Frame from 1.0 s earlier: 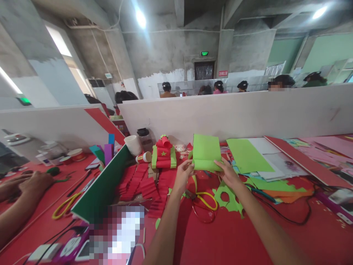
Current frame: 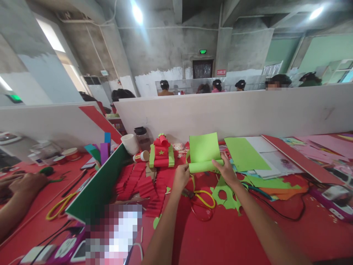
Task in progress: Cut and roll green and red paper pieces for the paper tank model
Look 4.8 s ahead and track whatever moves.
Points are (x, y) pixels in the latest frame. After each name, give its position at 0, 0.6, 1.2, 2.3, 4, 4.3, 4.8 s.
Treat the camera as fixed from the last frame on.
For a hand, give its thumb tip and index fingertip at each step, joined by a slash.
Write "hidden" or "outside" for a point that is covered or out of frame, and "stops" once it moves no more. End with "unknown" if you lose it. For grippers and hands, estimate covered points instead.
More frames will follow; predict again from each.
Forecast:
partly rolled light green paper sheet: (205, 153) (204, 153) (204, 156) (201, 161) (199, 151) (201, 153) (204, 161)
right hand: (213, 161)/(212, 152) (213, 166)/(210, 159) (212, 170)/(209, 163) unknown

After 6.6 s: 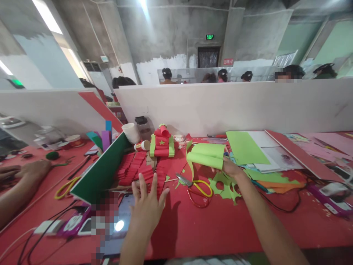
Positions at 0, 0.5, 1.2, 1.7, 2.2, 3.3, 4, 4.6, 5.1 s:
partly rolled light green paper sheet: (207, 155) (205, 158) (210, 159) (212, 158) (215, 157) (224, 163) (225, 153) (224, 148) (221, 147)
left hand: (167, 193)/(161, 178) (160, 198)/(156, 202) (189, 170)/(193, 163) (200, 163)/(205, 165) (200, 168)/(205, 167) (204, 169)/(214, 162) (203, 165)/(210, 158) (202, 164)/(209, 156) (202, 159)/(205, 159)
right hand: (211, 165)/(210, 169) (209, 166)/(210, 171) (224, 176)/(220, 176) unknown

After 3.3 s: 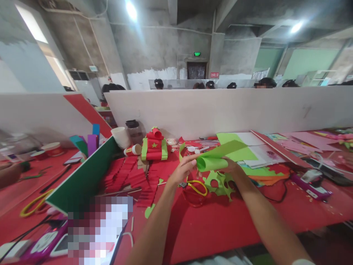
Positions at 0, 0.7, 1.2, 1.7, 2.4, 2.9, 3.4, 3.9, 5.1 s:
partly rolled light green paper sheet: (216, 156) (217, 150) (215, 145) (212, 144) (202, 147) (199, 146) (200, 149) (200, 150) (202, 146)
left hand: (198, 163)/(207, 157) (196, 160)/(202, 153) (195, 158)/(201, 151) (195, 154)/(198, 156) (190, 158)/(191, 162) (188, 159)/(185, 156) (187, 156)/(185, 152) (189, 154)/(185, 155) (189, 154)/(189, 154)

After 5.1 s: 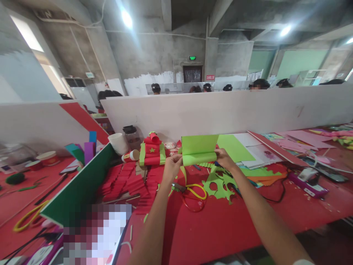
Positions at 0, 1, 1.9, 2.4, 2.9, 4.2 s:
partly rolled light green paper sheet: (199, 149) (207, 145) (205, 158) (199, 151) (193, 163) (188, 150)
left hand: (187, 158)/(187, 157) (192, 159)/(195, 157) (194, 165)/(196, 165) (190, 169)/(194, 167) unknown

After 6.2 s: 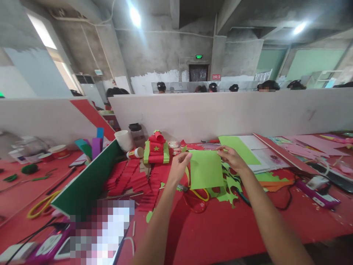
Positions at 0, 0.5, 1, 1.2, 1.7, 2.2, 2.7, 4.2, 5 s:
partly rolled light green paper sheet: (206, 169) (204, 170) (211, 170) (215, 183) (211, 179) (185, 149) (178, 139) (176, 160) (178, 184)
left hand: (193, 155)/(193, 160) (193, 158)/(186, 167) (193, 161)/(197, 153) (192, 170)/(203, 162) (189, 167)/(199, 163) (175, 155)/(176, 154) (179, 155)/(179, 154) (182, 162)/(180, 168) (181, 165)/(179, 168)
right hand: (217, 154)/(217, 151) (216, 157)/(215, 153) (222, 156)/(221, 152) (218, 161)/(217, 157) (217, 160)/(215, 155) (215, 150)/(215, 149) (199, 167)/(196, 165) (203, 156)/(200, 159) (204, 154)/(202, 155)

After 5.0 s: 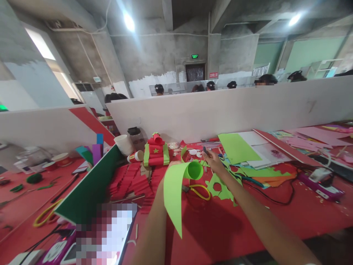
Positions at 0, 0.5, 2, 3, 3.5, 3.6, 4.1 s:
partly rolled light green paper sheet: (178, 184) (176, 158) (204, 174) (201, 174) (198, 169) stops
dark gray pen: (207, 153) (219, 149) (222, 149) (226, 138) (222, 143) stops
left hand: (181, 166)/(179, 169) (180, 163)/(179, 164) (187, 165)/(188, 160) stops
right hand: (202, 153)/(201, 154) (216, 147)/(215, 148) (216, 151)/(214, 146) (221, 142)/(217, 142) (215, 146)/(213, 145) (214, 145)/(213, 146) (213, 146)/(213, 149)

